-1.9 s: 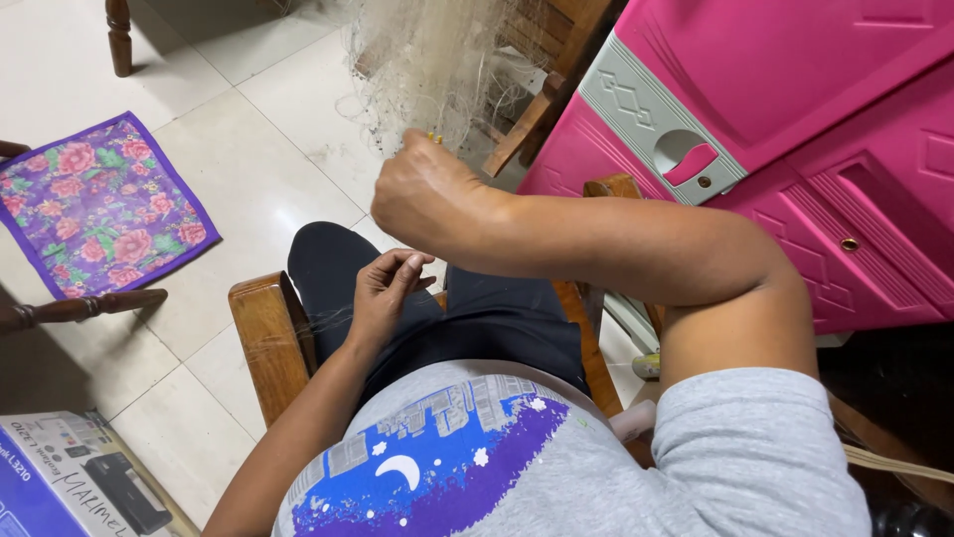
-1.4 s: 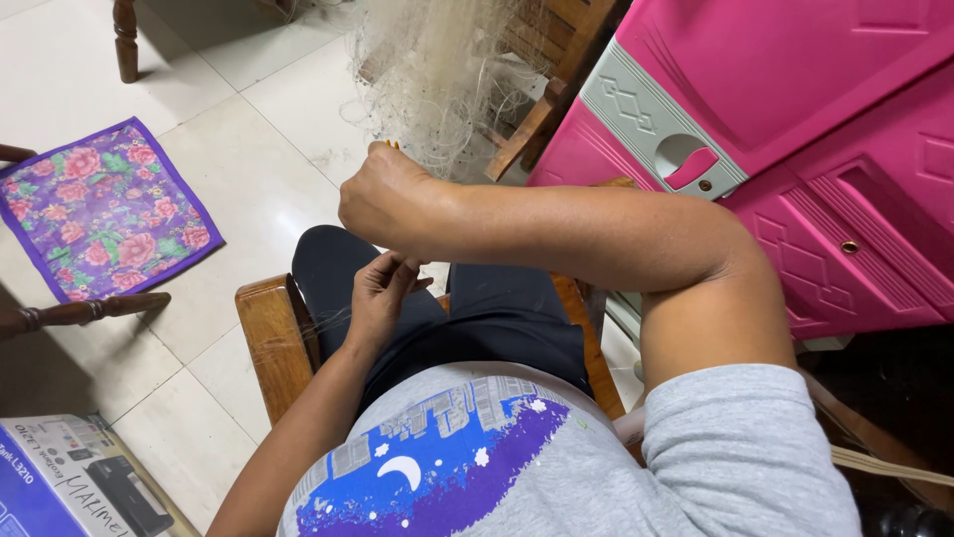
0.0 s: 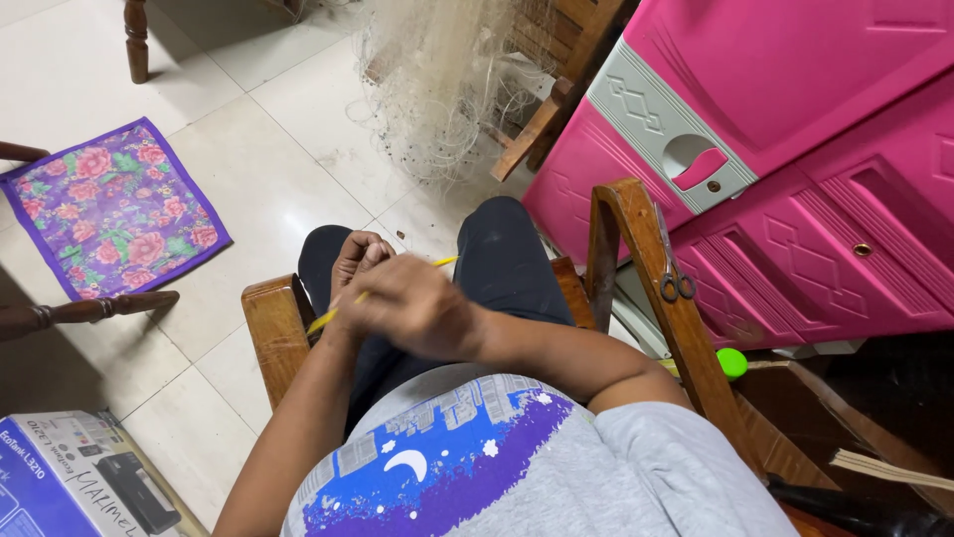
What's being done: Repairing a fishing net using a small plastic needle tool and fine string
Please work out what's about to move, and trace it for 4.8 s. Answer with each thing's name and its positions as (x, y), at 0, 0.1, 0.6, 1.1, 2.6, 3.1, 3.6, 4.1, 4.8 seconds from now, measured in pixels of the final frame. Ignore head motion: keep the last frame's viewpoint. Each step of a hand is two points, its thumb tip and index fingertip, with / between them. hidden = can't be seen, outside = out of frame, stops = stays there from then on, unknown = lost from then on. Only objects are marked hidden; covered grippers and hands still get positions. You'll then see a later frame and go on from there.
yellow plastic netting needle: (380, 291) (428, 249) (451, 243) (395, 265) (395, 326) (428, 317) (420, 326) (455, 299) (484, 272)
fine translucent fishing net strands: (373, 257) (390, 276) (390, 263) (385, 264) (380, 272) (382, 278) (395, 278) (396, 284) (416, 278)
left hand: (372, 247)/(378, 250) (371, 246)/(376, 249) (371, 242)/(377, 247) (394, 252)/(396, 258) (401, 254)/(388, 237) (392, 249)/(390, 252) (410, 264)/(403, 261) (403, 265)/(399, 231) (392, 262)/(364, 243)
right hand: (353, 303)/(351, 307) (395, 255)/(386, 246) (416, 238)/(413, 238) (393, 261)/(391, 256) (375, 319)/(354, 269) (384, 328)/(356, 293) (396, 322)/(369, 297) (402, 316)/(387, 308) (443, 281)/(436, 282)

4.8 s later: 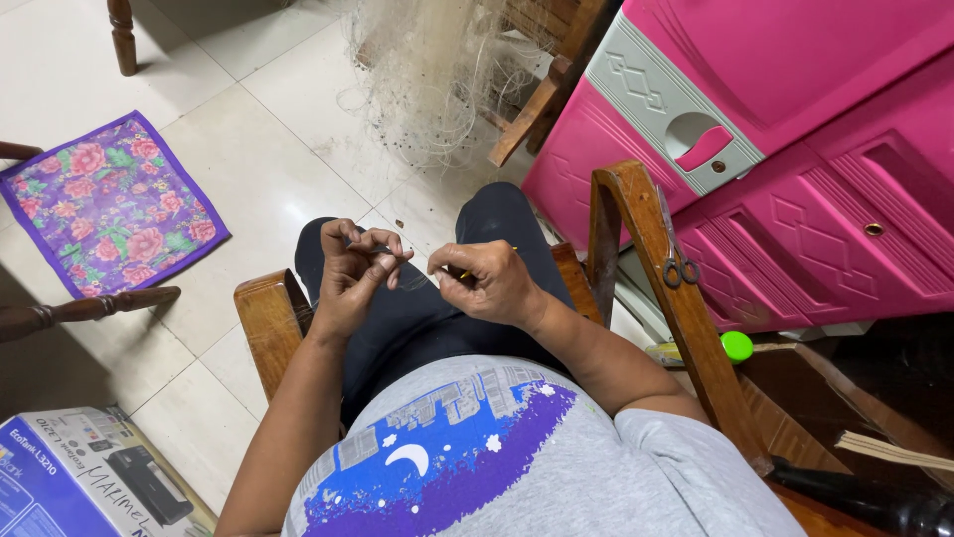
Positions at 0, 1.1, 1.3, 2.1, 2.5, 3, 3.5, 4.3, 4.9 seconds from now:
yellow plastic netting needle: (480, 265) (452, 292) (442, 291) (448, 232) (440, 234) (372, 258) (434, 246) (419, 274) (442, 245)
fine translucent fishing net strands: (410, 273) (398, 271) (391, 265) (385, 260) (387, 260) (375, 259) (389, 260) (392, 261) (371, 256)
left hand: (386, 257)/(356, 238) (405, 259)/(406, 238) (386, 241)/(396, 247) (355, 238)/(386, 243) (356, 239)/(388, 245) (366, 243)/(391, 253) (362, 236)/(393, 235) (391, 239)/(393, 244) (349, 222)/(354, 227)
right hand: (437, 276)/(430, 277) (404, 305)/(389, 301) (426, 301)/(376, 282) (408, 230)/(404, 228) (402, 233)/(400, 230) (366, 261)/(366, 258) (419, 252)/(408, 242) (398, 286)/(394, 281) (443, 249)/(414, 229)

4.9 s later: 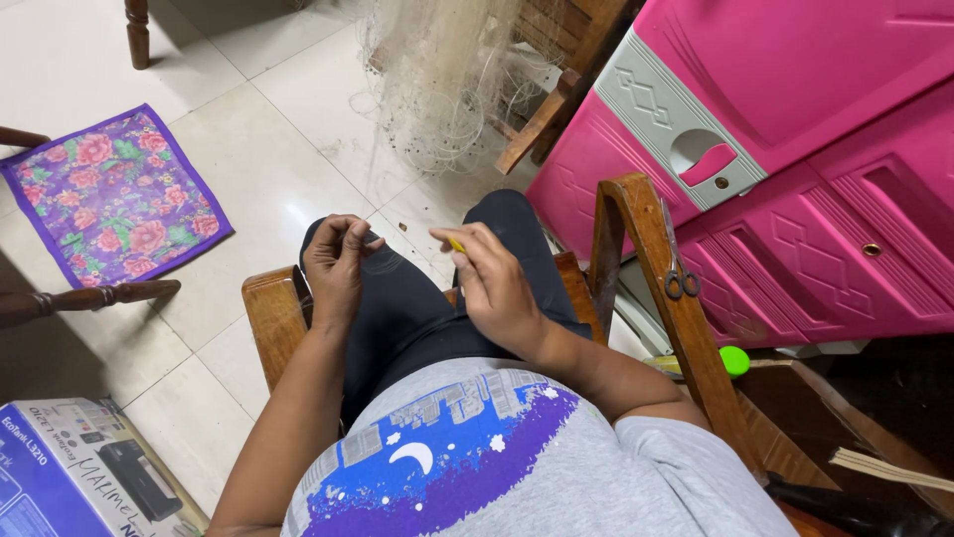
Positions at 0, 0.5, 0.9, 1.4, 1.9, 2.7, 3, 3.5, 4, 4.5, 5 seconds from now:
yellow plastic netting needle: (456, 246) (406, 303) (476, 236) (456, 236) (408, 255) (458, 262) (470, 253) (449, 274) (494, 265) (498, 262) (459, 252)
fine translucent fishing net strands: (382, 255) (394, 269) (407, 262) (405, 266) (402, 273) (415, 274) (421, 272) (419, 279) (432, 265) (429, 261) (398, 273)
left hand: (361, 221)/(366, 226) (397, 239)/(403, 244) (388, 235)/(392, 240) (387, 237)/(387, 240) (399, 249)/(400, 251) (401, 251)/(395, 239) (415, 252)/(402, 239) (389, 245)/(396, 228) (422, 263)/(418, 253) (392, 250)/(387, 255) (358, 242)/(359, 247)
right hand: (457, 250)/(429, 229) (407, 303)/(379, 290) (435, 237)/(429, 234) (423, 237)/(423, 237) (403, 256)/(398, 244) (435, 266)/(429, 251) (443, 257)/(438, 258) (433, 271)/(435, 268) (453, 274)/(454, 269) (459, 265)/(453, 261) (430, 254)/(416, 260)

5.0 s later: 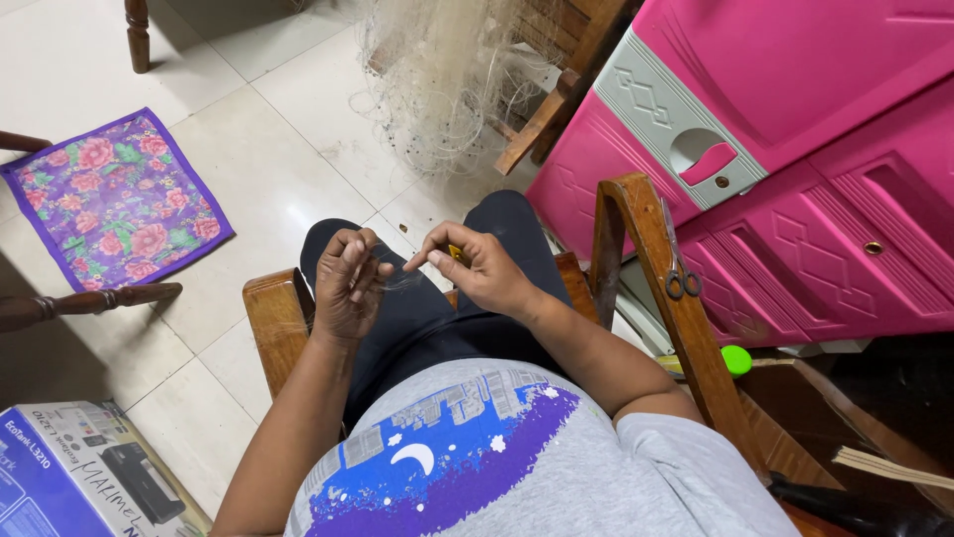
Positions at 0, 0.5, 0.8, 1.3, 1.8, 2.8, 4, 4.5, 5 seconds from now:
yellow plastic netting needle: (458, 254) (453, 199) (407, 160) (374, 183) (373, 221) (309, 125) (426, 194) (425, 225) (412, 227)
fine translucent fishing net strands: (396, 274) (384, 260) (381, 263) (382, 268) (376, 267) stops
right hand: (429, 255)/(415, 262) (465, 220)/(431, 177) (364, 181)/(373, 195) (377, 212)/(379, 226) (382, 273)/(377, 273) (310, 138)/(317, 133) (372, 207)/(367, 206) (381, 229)/(385, 226) (374, 233)/(380, 230)

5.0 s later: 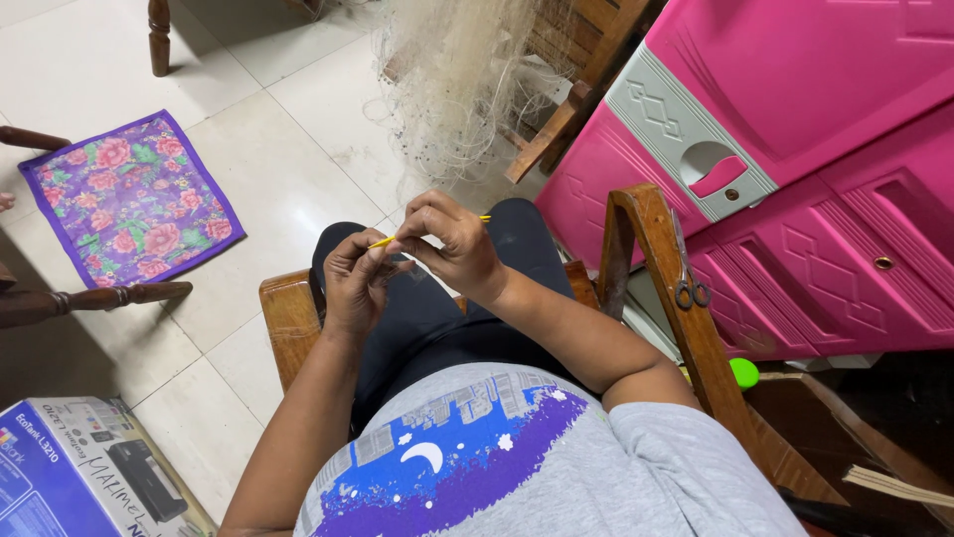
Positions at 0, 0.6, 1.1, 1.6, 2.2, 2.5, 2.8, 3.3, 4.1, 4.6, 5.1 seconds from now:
yellow plastic netting needle: (429, 231) (432, 228) (430, 227) (398, 262) (462, 278) (484, 269) (491, 275) (477, 275) (463, 280) (467, 293) (466, 304)
fine translucent fishing net strands: (392, 264) (396, 266) (395, 266) (389, 260) (413, 261) (429, 268) (435, 269) (434, 271) (419, 266) (416, 280) (414, 282)
left hand: (380, 245)/(383, 248) (373, 246)/(377, 250) (377, 246)/(379, 246) (394, 246)/(396, 251) (401, 239)/(403, 245) (418, 258)/(413, 244) (418, 264)/(416, 252) (423, 259)/(422, 265) (413, 260)/(410, 260) (404, 247)/(406, 254) (412, 274)/(404, 264)
right hand: (392, 236)/(397, 234) (395, 234)/(405, 233) (392, 235)/(402, 234) (396, 279)/(399, 275) (436, 281)/(425, 273) (458, 273)/(446, 271) (464, 276)/(452, 275) (455, 278)/(443, 277) (426, 289)/(417, 270) (425, 303)/(423, 296) (421, 317)/(409, 295)

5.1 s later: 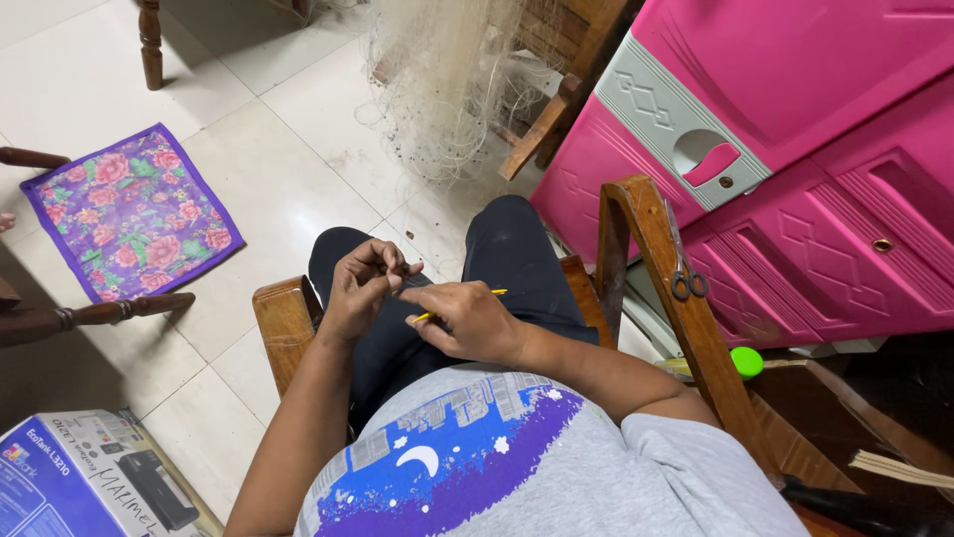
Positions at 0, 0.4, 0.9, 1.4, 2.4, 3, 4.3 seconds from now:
yellow plastic netting needle: (456, 304) (430, 309) (406, 248) (387, 251) (423, 239) (431, 240) (373, 264)
fine translucent fishing net strands: (402, 283) (384, 271) (389, 267) (384, 271) (384, 269) (384, 267) (366, 272)
left hand: (401, 275)/(392, 266) (389, 252)/(363, 252) (368, 262)/(363, 261) (349, 273)/(352, 256) (356, 279)/(346, 263) (360, 275)/(348, 262) (334, 258)/(371, 260)
right hand: (411, 319)/(398, 297) (419, 322)/(393, 283) (410, 253)/(393, 237) (379, 252)/(372, 248) (381, 242)/(383, 242) (387, 240)/(391, 245) (356, 266)/(347, 249)

